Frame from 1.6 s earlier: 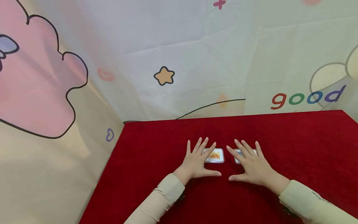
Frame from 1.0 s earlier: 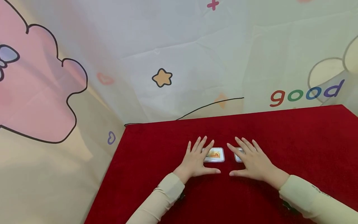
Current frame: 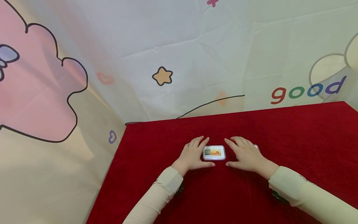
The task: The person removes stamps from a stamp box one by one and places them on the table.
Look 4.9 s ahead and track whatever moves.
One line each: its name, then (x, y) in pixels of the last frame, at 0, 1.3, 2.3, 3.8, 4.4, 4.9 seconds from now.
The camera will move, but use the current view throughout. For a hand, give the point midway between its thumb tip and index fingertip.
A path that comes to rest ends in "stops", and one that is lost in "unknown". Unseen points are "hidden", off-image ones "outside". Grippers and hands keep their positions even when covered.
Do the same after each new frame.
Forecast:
right hand: (225, 149) (219, 151) stops

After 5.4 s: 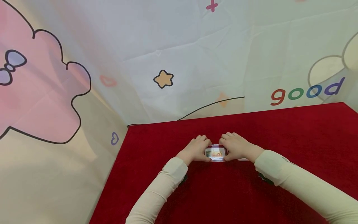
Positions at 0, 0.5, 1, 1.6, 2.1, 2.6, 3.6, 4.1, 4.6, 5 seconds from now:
clear plastic stamp box lid: (215, 152) (215, 149) (214, 145) (213, 140) stops
left hand: (211, 150) (210, 148) (209, 144) (209, 140) (209, 137) (209, 138) (209, 139) (209, 139) (207, 138) (206, 138)
right hand: (221, 151) (220, 148) (219, 144) (219, 140) stops

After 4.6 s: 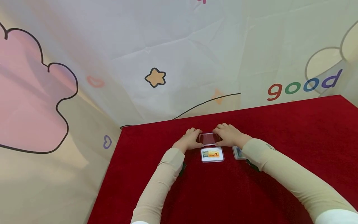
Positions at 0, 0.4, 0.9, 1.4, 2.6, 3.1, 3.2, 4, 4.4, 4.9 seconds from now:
left hand: (203, 137) (202, 138) (204, 142) (205, 148) (206, 151) stops
right hand: (214, 136) (214, 137) (214, 141) (213, 146) (213, 151) stops

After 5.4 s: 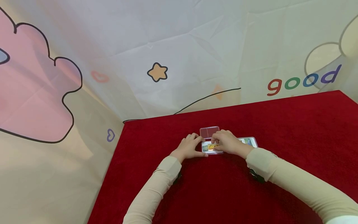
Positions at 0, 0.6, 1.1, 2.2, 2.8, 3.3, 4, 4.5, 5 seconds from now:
orange-yellow stamp: (213, 147) (213, 148) (214, 149) (217, 151) (217, 159) (214, 166) (209, 176) stops
right hand: (213, 145) (212, 145) (213, 143) (217, 145) (217, 151) (214, 158) (210, 168) stops

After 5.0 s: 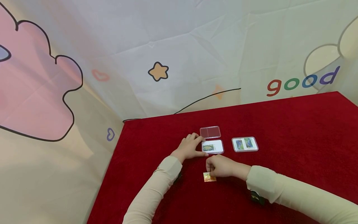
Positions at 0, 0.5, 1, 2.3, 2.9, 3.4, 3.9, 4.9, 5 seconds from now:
right hand: (210, 170) (210, 169) (210, 169) (213, 148) (213, 145) stops

